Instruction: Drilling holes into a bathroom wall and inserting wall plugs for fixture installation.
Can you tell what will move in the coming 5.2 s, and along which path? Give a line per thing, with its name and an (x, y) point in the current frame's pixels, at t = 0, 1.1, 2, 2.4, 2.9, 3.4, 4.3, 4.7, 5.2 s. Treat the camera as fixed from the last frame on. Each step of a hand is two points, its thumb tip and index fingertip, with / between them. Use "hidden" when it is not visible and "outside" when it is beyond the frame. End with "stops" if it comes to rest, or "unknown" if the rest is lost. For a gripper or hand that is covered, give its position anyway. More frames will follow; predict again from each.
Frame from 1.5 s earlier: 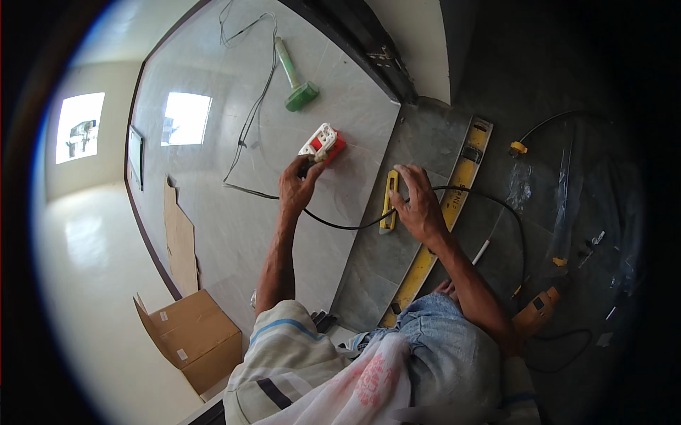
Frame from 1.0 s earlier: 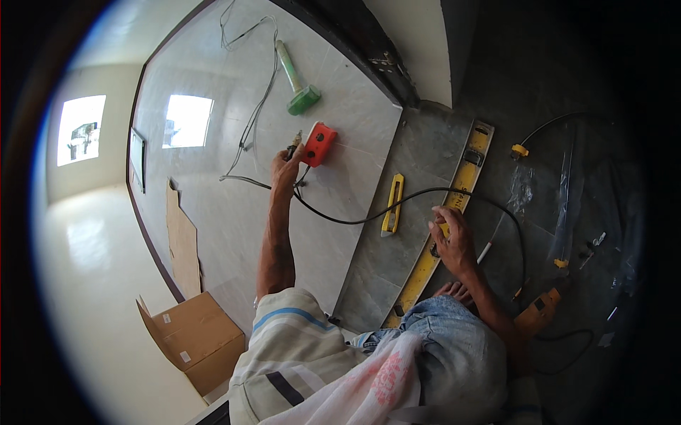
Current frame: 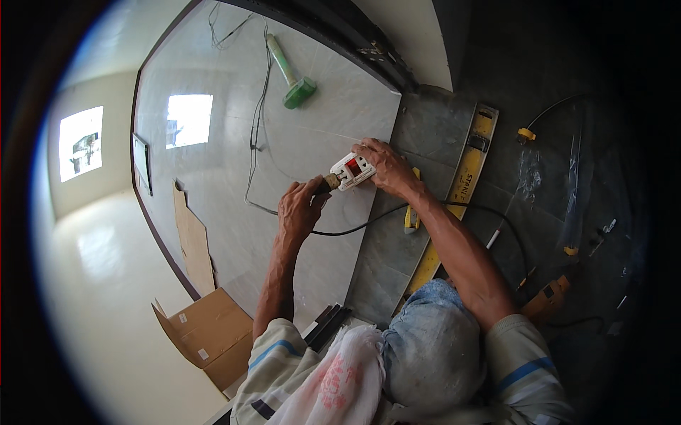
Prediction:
black power plug with cord: (322, 186) (333, 180) (338, 182) hidden hidden hidden hidden hidden hidden
left hand: (326, 196)/(319, 177) (329, 189)/(327, 171) (437, 183)/(437, 159) (474, 242)/(487, 226) unknown
right hand: (369, 174)/(356, 148) (369, 174)/(357, 146) (558, 235)/(590, 247) (533, 284)/(551, 287) unknown

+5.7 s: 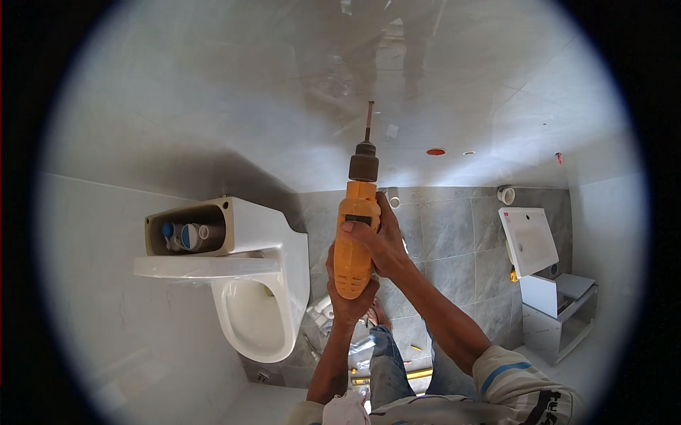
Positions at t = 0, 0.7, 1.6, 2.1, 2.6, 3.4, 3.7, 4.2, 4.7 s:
orange electric drill: (356, 228) (354, 223) (356, 217) (354, 211) (357, 206) (355, 228) (357, 214) (357, 221) (370, 242)
left hand: (375, 278)/(343, 247) (369, 281)/(339, 249) (372, 278)/(350, 254) (370, 275)/(350, 252) (373, 270)/(348, 238) (375, 282)/(355, 259) (374, 275)/(346, 243) (376, 273)/(348, 237) (391, 291)/(350, 257)
right hand: (346, 224)/(356, 204) (340, 222)/(354, 199) (340, 220)/(353, 189) (338, 208)/(352, 187) (341, 200)/(352, 179) (341, 226)/(352, 202) (342, 207)/(353, 186) (348, 211)/(354, 187) (360, 235)/(362, 207)

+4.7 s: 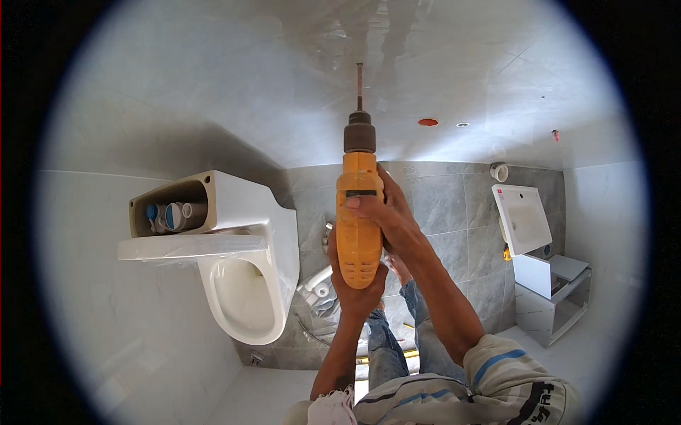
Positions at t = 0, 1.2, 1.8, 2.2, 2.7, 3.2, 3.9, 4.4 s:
orange electric drill: (360, 210) (401, 202) (424, 199) (423, 197) (411, 198) (405, 194) (403, 192) (388, 188)
left hand: (382, 266)/(338, 230) (428, 259)/(375, 233) (462, 254)/(406, 236) (464, 249)/(405, 233) (448, 247)/(388, 229) (444, 244)/(386, 221) (438, 240)/(379, 220) (425, 247)/(375, 221)
right hand: (349, 202)/(351, 174) (403, 193)/(379, 168) (421, 192)/(396, 168) (417, 195)/(394, 167) (401, 195)/(387, 163) (394, 195)/(382, 162) (388, 189)/(380, 156) (375, 177)/(368, 149)

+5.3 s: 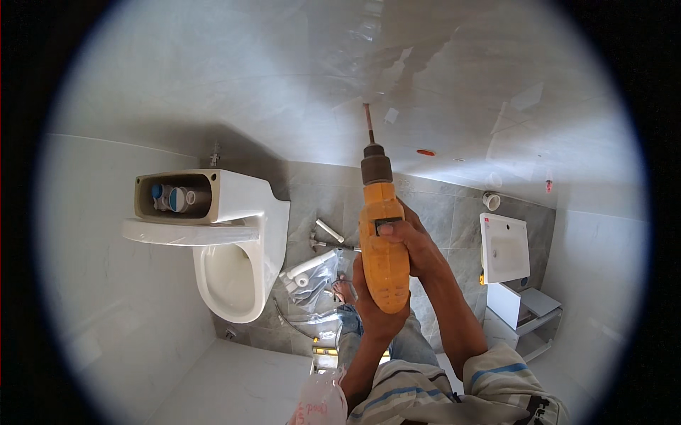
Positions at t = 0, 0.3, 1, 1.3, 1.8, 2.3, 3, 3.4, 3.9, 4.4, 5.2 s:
orange electric drill: (383, 236) (381, 225) (377, 223) (376, 216) (375, 228) (368, 238) (379, 232) (377, 230) (367, 224) (362, 210) (372, 211)
left hand: (408, 286)/(362, 257) (401, 270)/(359, 243) (397, 269)/(357, 239) (393, 262)/(356, 233) (392, 273)/(353, 243) (390, 282)/(342, 252) (397, 297)/(354, 245) (394, 291)/(353, 247) (388, 282)/(348, 242) (378, 268)/(346, 228) (389, 271)/(350, 230)
right hand: (382, 230)/(370, 204) (377, 218)/(368, 192) (371, 224)/(366, 189) (369, 217)/(365, 182) (370, 225)/(365, 193) (367, 227)/(358, 201) (382, 200)/(360, 199) (373, 205)/(360, 192) (361, 206)/(357, 186) (358, 197)/(353, 181) (369, 194)/(360, 177)

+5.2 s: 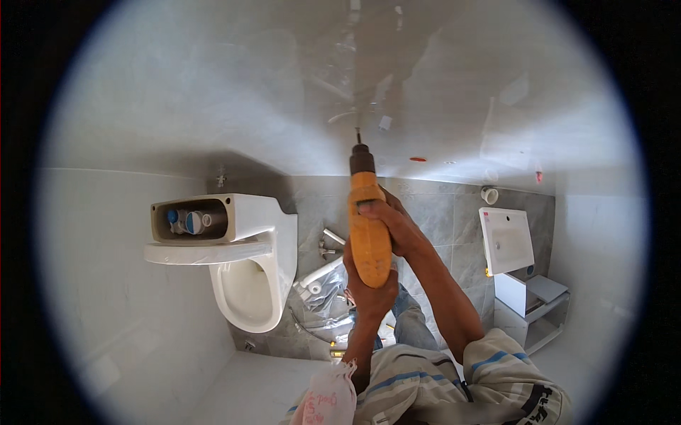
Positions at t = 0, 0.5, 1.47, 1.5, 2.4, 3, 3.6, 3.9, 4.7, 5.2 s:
orange electric drill: (368, 221) (365, 225) (346, 228) (346, 227) (350, 231) (347, 228) (346, 237) (346, 232) (358, 223) (349, 222)
left hand: (389, 271)/(351, 239) (389, 274)/(353, 245) (368, 265)/(355, 252) (370, 265)/(357, 251) (373, 274)/(367, 266) (366, 271)/(350, 252) (363, 291)/(330, 252) (368, 287)/(332, 251) (380, 267)/(369, 251) (364, 261)/(351, 247)
right hand: (362, 208)/(354, 192) (357, 214)/(353, 193) (339, 225)/(341, 205) (339, 224)/(341, 203) (336, 227)/(344, 203) (339, 227)/(341, 204) (343, 212)/(335, 204) (342, 211)/(337, 202) (351, 213)/(346, 198) (340, 217)/(339, 201)

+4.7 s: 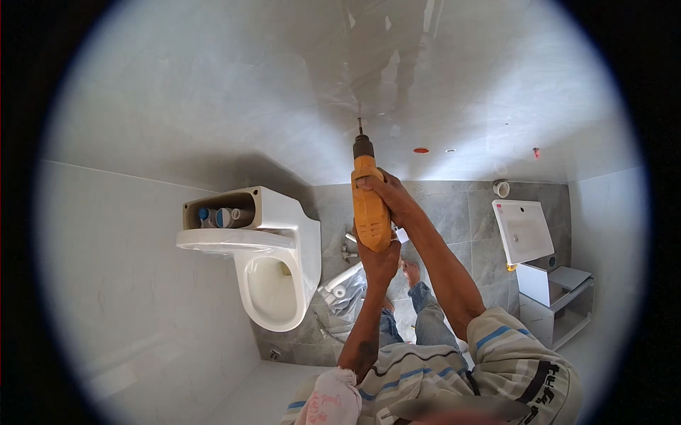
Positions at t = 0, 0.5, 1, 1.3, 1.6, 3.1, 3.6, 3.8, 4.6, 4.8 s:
orange electric drill: (369, 198) (363, 202) (363, 205) (362, 203) (362, 201) (351, 208) (351, 200) (349, 198) (385, 204) (379, 199)
left hand: (393, 240)/(382, 225) (380, 241)/(367, 229) (391, 245)/(370, 231) (389, 244)/(367, 227) (383, 239)/(366, 225) (373, 256)/(351, 232) (368, 246)/(352, 224) (367, 244)/(356, 228) (413, 249)/(376, 223) (401, 241)/(373, 222)
right hand: (362, 184)/(358, 177) (353, 189)/(353, 181) (347, 207)/(365, 183) (346, 205)/(362, 180) (348, 202)/(361, 180) (335, 205)/(352, 189) (333, 196)/(351, 181) (333, 196)/(351, 179) (375, 201)/(376, 184) (364, 200)/(370, 180)

